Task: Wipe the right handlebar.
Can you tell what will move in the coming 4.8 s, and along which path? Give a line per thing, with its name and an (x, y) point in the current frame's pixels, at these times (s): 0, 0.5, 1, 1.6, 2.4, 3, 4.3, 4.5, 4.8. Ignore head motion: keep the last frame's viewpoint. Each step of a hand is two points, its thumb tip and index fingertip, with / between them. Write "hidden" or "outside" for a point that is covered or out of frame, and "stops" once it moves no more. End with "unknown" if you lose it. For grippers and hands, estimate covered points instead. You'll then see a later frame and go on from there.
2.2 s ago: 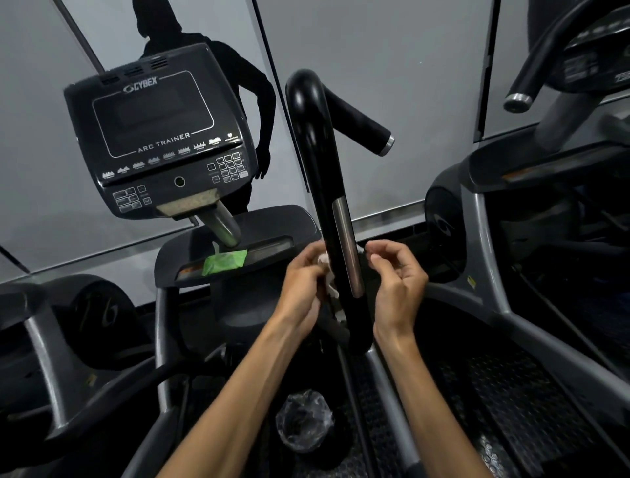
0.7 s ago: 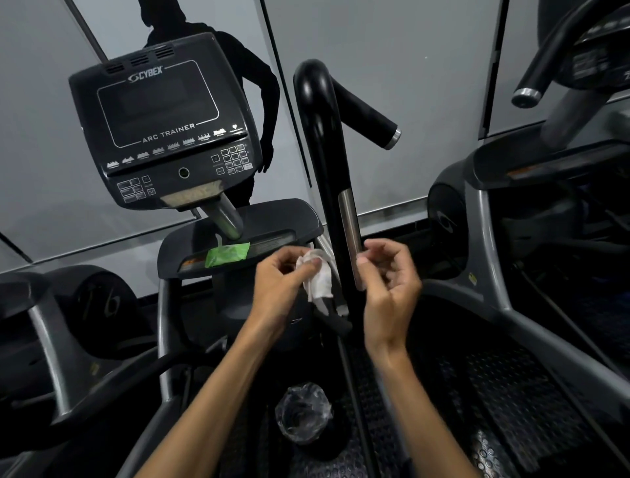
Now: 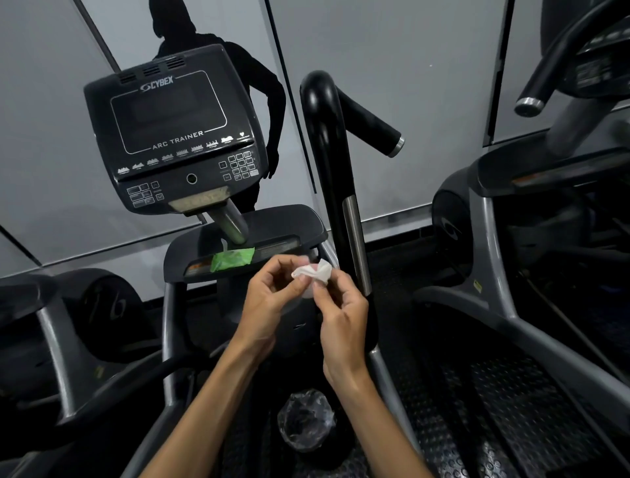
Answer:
crumpled white wipe: (312, 272) (321, 244) (336, 270) (334, 253) (328, 236) (338, 266) (330, 252) (332, 253) (334, 262)
left hand: (312, 278)/(310, 264) (323, 245)/(322, 236) (335, 278)/(334, 255) (336, 252)/(343, 257) (330, 241)/(345, 238) (337, 258)/(334, 265) (334, 250)/(347, 257) (333, 250)/(339, 263) (337, 261)/(342, 273)
right hand: (313, 280)/(310, 263) (376, 270)/(382, 259) (385, 273)/(388, 263) (373, 274)/(375, 263) (363, 264)/(375, 248) (388, 240)/(384, 223) (384, 224)/(368, 226) (389, 227)/(372, 227) (385, 228)/(367, 230)

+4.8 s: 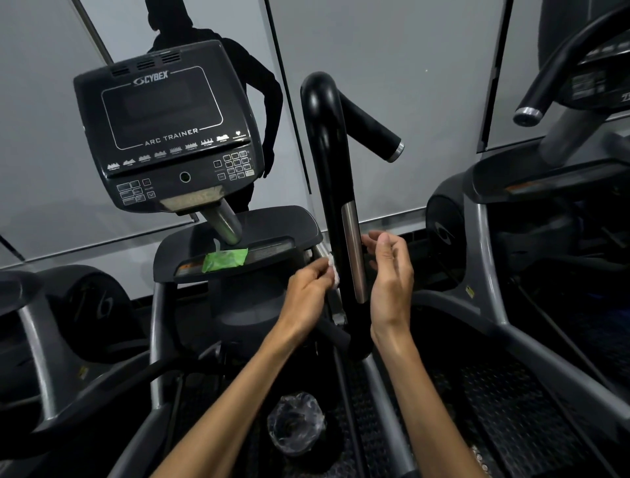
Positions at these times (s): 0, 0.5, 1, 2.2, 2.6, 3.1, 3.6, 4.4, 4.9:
crumpled white wipe: (331, 268) (332, 248) (330, 239) (328, 251) (332, 266) (330, 237) (322, 220) (326, 242) (325, 233)
left hand: (333, 267)/(338, 279) (331, 244)/(337, 263) (330, 235)/(337, 257) (331, 233)/(359, 240) (334, 251)/(358, 253) (329, 235)/(333, 234) (322, 224)/(336, 230) (323, 235)/(335, 245) (321, 232)/(337, 234)
right hand: (384, 235)/(365, 237) (387, 235)/(368, 236) (380, 235)/(363, 237) (368, 247)/(363, 237) (379, 238)/(369, 229) (371, 241)/(364, 225) (371, 228)/(365, 221) (376, 212)/(365, 210) (374, 207)/(366, 206)

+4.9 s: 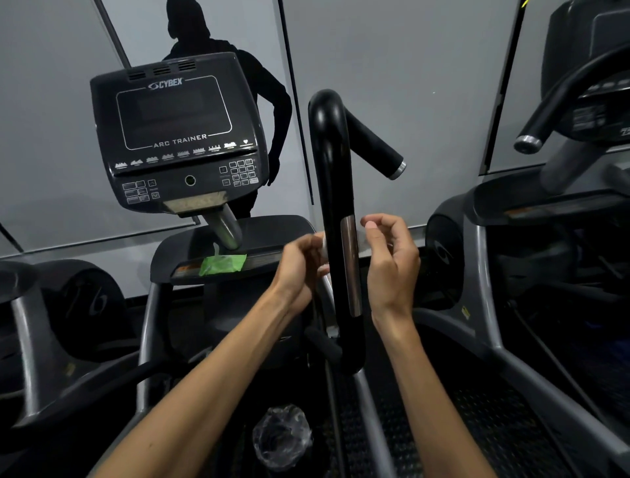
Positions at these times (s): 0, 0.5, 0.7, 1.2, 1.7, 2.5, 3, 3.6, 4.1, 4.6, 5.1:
crumpled white wipe: (324, 244) (320, 226) (326, 262) (324, 249) (325, 264) (324, 245) (362, 259) (326, 282) (322, 251) (362, 275) (324, 276)
left hand: (320, 243)/(336, 246) (320, 222)/(335, 232) (321, 254)/(339, 259) (323, 244)/(333, 253) (329, 262)/(340, 273) (324, 230)/(334, 251) (326, 255)/(339, 264) (332, 275)/(340, 278) (326, 250)/(335, 250) (324, 229)/(346, 284) (327, 277)/(327, 278)
right hand: (373, 223)/(365, 221) (376, 226)/(364, 224) (374, 228)/(361, 224) (379, 230)/(365, 223) (375, 239)/(365, 229) (372, 235)/(365, 230) (384, 227)/(379, 223) (362, 243)/(353, 234) (364, 247)/(361, 241) (390, 249)/(373, 248) (376, 254)/(359, 250)

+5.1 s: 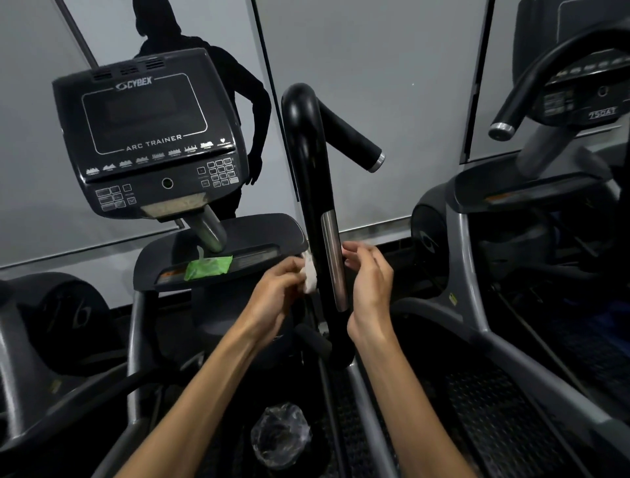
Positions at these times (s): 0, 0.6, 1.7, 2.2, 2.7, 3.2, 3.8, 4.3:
crumpled white wipe: (309, 273) (342, 244) (348, 292) (347, 301) (332, 274) (335, 253) (327, 249) (330, 237)
left hand: (311, 274)/(312, 274) (315, 246)/(327, 243) (308, 264)/(317, 258) (308, 289)/(315, 262) (309, 289)/(313, 263) (313, 278)/(317, 264) (296, 249)/(308, 246) (301, 237)/(305, 229)
right hand: (359, 248)/(342, 245) (351, 256)/(342, 246) (348, 279)/(346, 267) (348, 292)/(350, 285) (330, 278)/(337, 267) (334, 252)/(341, 242) (315, 253)/(327, 241) (325, 234)/(336, 229)

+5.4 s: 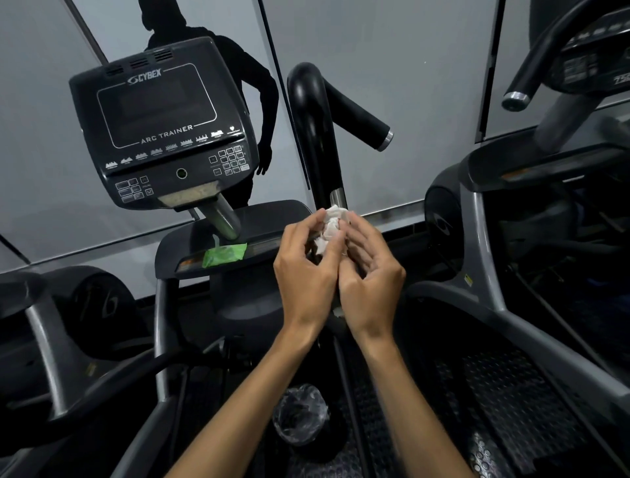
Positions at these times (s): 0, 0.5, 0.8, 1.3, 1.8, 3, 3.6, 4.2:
crumpled white wipe: (332, 229) (324, 246) (319, 228) (318, 242) (322, 256) (321, 242) (329, 248) (320, 246)
left hand: (338, 230)/(326, 212) (324, 241)/(324, 236) (314, 231)/(324, 225) (313, 221)/(334, 226) (306, 226)/(348, 247) (331, 245)/(321, 227) (339, 264)/(320, 239) (306, 217)/(350, 247)
right hand: (342, 246)/(350, 212) (365, 241)/(366, 220) (359, 242)/(359, 223) (367, 226)/(364, 217) (382, 225)/(366, 226) (392, 228)/(361, 230) (389, 229)/(357, 230) (396, 231)/(364, 233)

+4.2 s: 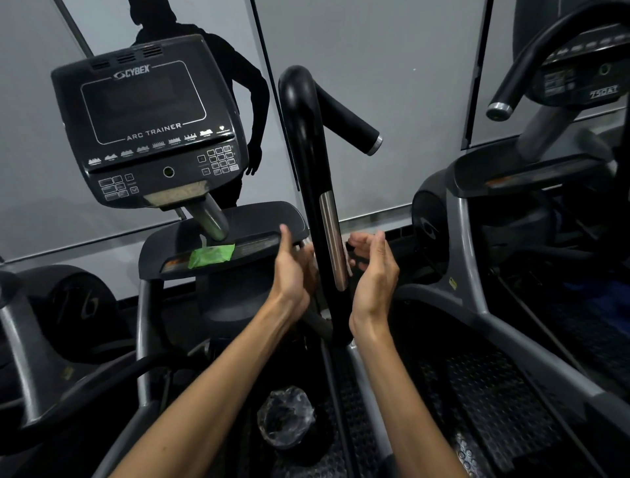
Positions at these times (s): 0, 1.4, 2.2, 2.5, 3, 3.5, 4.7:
crumpled white wipe: (309, 248) (348, 274) (349, 272) (317, 276) (324, 288) (325, 275) (312, 262)
left hand: (295, 219)/(338, 249) (313, 244)/(315, 237) (302, 261)/(304, 253) (309, 277)/(318, 271) (333, 294)/(323, 296) (319, 288)/(323, 281) (319, 263)/(321, 258)
right hand: (383, 235)/(352, 236) (349, 275)/(345, 273) (346, 268)/(327, 271) (343, 265)/(321, 272) (359, 271)/(352, 266) (368, 282)/(361, 277) (353, 275)/(350, 273)

